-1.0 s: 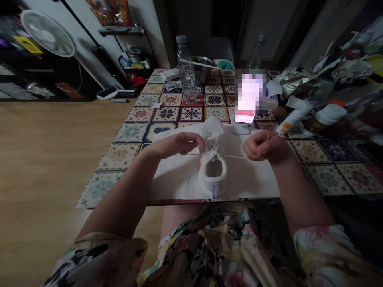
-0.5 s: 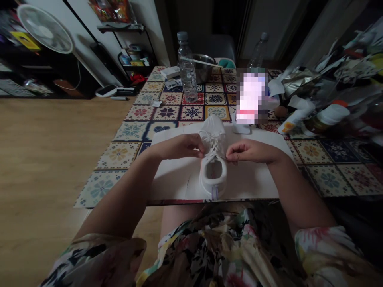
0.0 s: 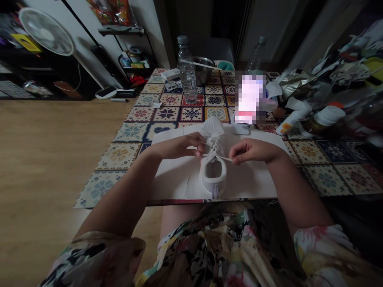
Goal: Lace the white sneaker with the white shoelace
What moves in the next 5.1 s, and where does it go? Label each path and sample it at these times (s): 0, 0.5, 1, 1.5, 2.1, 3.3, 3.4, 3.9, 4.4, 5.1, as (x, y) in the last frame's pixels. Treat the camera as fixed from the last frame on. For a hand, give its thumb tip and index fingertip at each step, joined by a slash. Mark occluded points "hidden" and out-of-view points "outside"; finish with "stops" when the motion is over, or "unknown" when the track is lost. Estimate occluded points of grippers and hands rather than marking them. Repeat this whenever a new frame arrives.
left hand: (203, 158)/(200, 160) (211, 152)/(209, 152) (218, 151)/(215, 145) (218, 152)/(213, 149) (218, 149)/(213, 150) (210, 138)/(206, 141) (213, 149)/(207, 150) (214, 160)/(212, 157) stops
right hand: (232, 165)/(234, 166) (223, 146)/(221, 144) (215, 152)/(219, 149) (216, 149)/(217, 143) (216, 158)/(216, 155) (229, 142)/(226, 143) (223, 143)/(222, 145) (217, 154)/(221, 158) (223, 153)/(226, 157) (219, 156)/(221, 155)

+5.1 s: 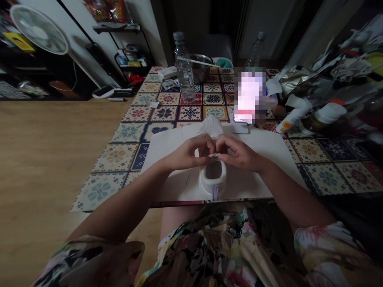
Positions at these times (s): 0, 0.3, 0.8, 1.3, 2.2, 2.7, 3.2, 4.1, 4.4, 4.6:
left hand: (214, 161)/(211, 157) (214, 158)/(209, 160) (204, 142)/(198, 152) (169, 117)/(170, 124) (221, 158)/(213, 154) (220, 156)/(219, 156) (218, 151)/(209, 150) (206, 154)/(199, 154) (208, 151)/(202, 160) (205, 164)/(198, 167)
right hand: (218, 156)/(221, 156) (218, 157)/(221, 159) (227, 143)/(228, 150) (267, 112)/(261, 120) (217, 156)/(218, 158) (218, 146)/(222, 148) (213, 156)/(217, 156) (249, 159)/(257, 160) (229, 158)/(233, 162) (234, 164)/(237, 165)

